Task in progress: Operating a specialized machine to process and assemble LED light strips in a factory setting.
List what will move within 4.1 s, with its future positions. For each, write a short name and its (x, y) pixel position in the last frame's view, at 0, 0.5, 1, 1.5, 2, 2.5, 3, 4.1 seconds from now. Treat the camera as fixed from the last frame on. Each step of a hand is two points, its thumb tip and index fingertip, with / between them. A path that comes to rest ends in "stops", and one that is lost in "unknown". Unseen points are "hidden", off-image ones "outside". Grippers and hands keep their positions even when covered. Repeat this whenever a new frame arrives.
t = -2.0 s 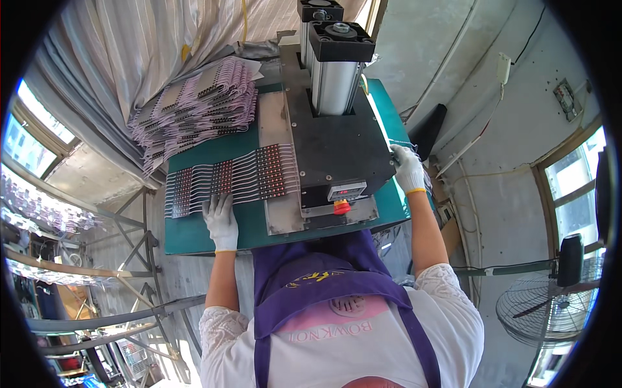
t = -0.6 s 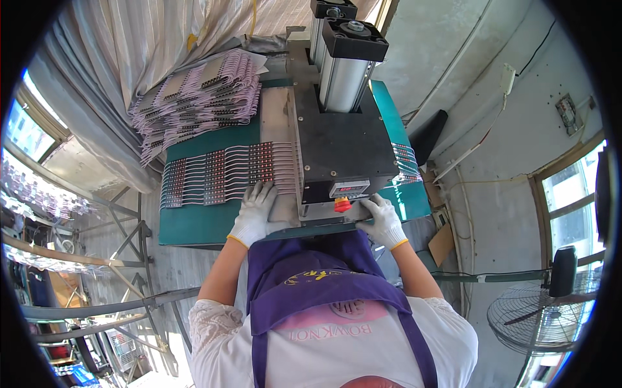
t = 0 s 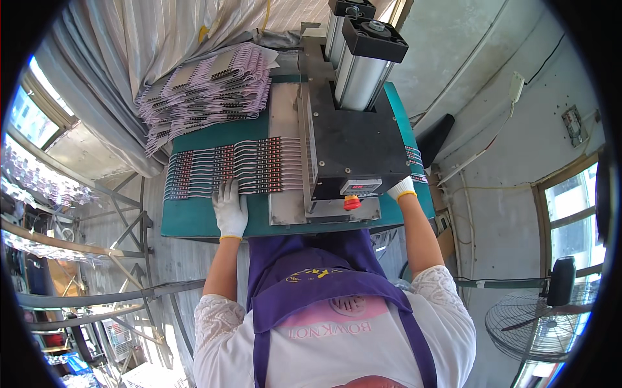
left hand: (244, 196)/(234, 180) (231, 198)/(230, 182) (230, 193)/(233, 179) (287, 209)/(279, 180) (283, 232)/(278, 181) (283, 232)/(277, 181) (232, 198)/(218, 181) (269, 193)/(274, 183)
right hand: (381, 178)/(385, 166) (382, 176)/(383, 161) (403, 162)/(402, 149) (408, 185)/(414, 168) (370, 226)/(369, 200) (382, 182)/(378, 159) (378, 176)/(377, 161) (426, 171)/(428, 156)

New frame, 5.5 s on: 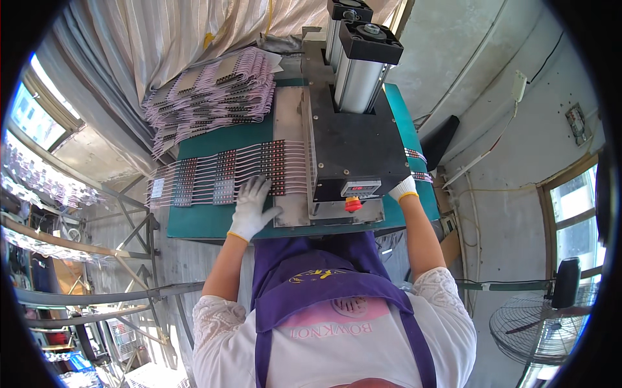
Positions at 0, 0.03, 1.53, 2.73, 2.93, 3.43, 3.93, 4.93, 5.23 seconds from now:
left hand: (279, 212)/(269, 181) (273, 206)/(262, 179) (282, 201)/(285, 189) (304, 219)/(287, 182) (304, 218)/(288, 180) (262, 200)/(247, 182) (241, 196)/(242, 182) (293, 231)/(290, 186) (292, 232)/(284, 190)
right hand: (385, 177)/(385, 164) (384, 177)/(386, 168) (407, 188)/(414, 172) (386, 168)/(384, 149) (390, 172)/(385, 159) (390, 172)/(384, 159) (391, 167)/(387, 160) (371, 228)/(373, 204) (371, 226)/(372, 203)

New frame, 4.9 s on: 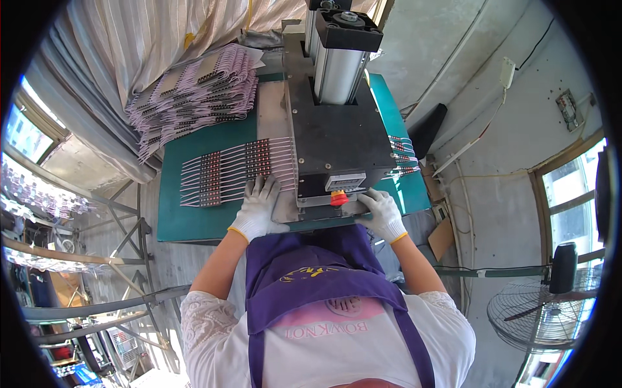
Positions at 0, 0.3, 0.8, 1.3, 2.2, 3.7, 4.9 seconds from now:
long chain of LED modules with pink wires: (255, 165) (254, 162) (257, 160) (255, 168) (268, 164) (263, 161) (284, 163)
left hand: (283, 228)/(277, 183) (282, 229)/(271, 186) (277, 211)/(266, 181) (233, 201)/(220, 185) (264, 196)/(263, 186) (283, 229)/(272, 182) (263, 189)/(264, 185)
right hand: (361, 221)/(361, 196) (360, 219)/(360, 196) (383, 168)/(383, 142) (380, 158)/(379, 156) (421, 151)/(423, 137) (378, 169)/(371, 154) (414, 144)/(414, 133)

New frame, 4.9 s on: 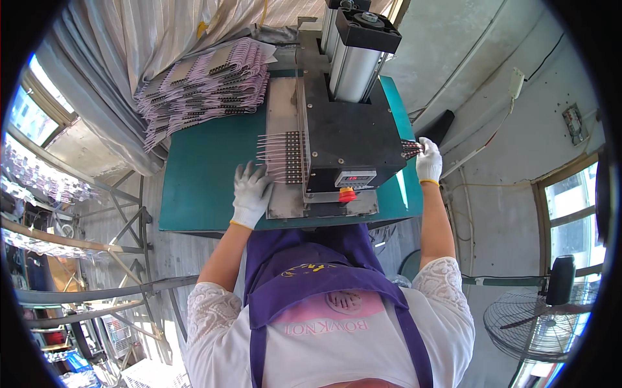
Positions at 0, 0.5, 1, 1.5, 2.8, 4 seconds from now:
long chain of LED modules with pink wires: (294, 158) (293, 157) (296, 160) (392, 164) (362, 159) (156, 248)
left hand: (271, 183)/(272, 178) (292, 206)/(287, 178) (292, 224)/(293, 185) (288, 224)/(287, 191) (280, 230)/(274, 200) (272, 292)/(290, 294)
right hand: (423, 149)/(424, 138) (370, 214)/(373, 193) (368, 220)/(371, 197) (413, 177)/(415, 159) (416, 163)/(416, 161) (75, 241)/(114, 211)

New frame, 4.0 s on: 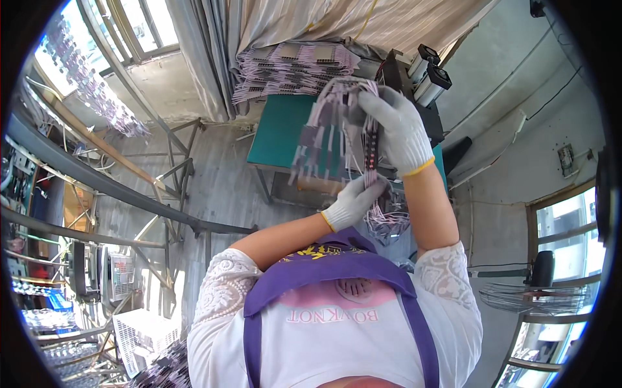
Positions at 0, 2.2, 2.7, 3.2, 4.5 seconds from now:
long chain of LED modules with pink wires: (342, 134) (171, 152) hidden hidden outside
left hand: (382, 183)/(388, 189) (147, 273)/(152, 266) unknown
right hand: (367, 96)/(358, 101) outside outside unknown

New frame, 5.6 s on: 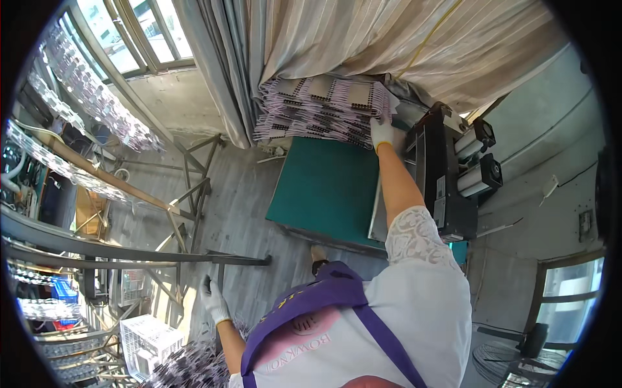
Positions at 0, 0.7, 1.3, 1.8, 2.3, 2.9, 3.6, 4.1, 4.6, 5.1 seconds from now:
folded LED module panels with pink wires: (326, 92) (327, 103) (271, 149) (288, 168) (295, 156) (294, 165) (314, 185) (316, 179) (322, 190) (322, 190)
white paper process forms: (392, 101) (392, 101) (392, 101) (392, 101) (387, 97) (381, 91) (399, 97) (398, 86) (269, 164) (160, 306)
beige striped curtain: (379, 41) (379, 41) (379, 41) (379, 41) (352, 29) (366, 31) stops
left hand: (212, 282)/(206, 275) (277, 212)/(275, 206) (219, 139)/(253, 142) (276, 161)/(276, 149) (304, 175)/(282, 173) (284, 197)/(282, 190) (314, 210)/(316, 210) (315, 206)/(317, 211) (215, 217)/(255, 189) (169, 334)/(162, 319)
right hand: (374, 117)/(382, 115) (354, 134)/(352, 137) (309, 190)/(305, 171) (311, 143)/(316, 134) (324, 19)/(325, 16) (375, 95)/(388, 94) (409, 94)/(414, 95) (414, 83)/(416, 80) (316, 140)/(323, 133) (178, 261)/(174, 247)

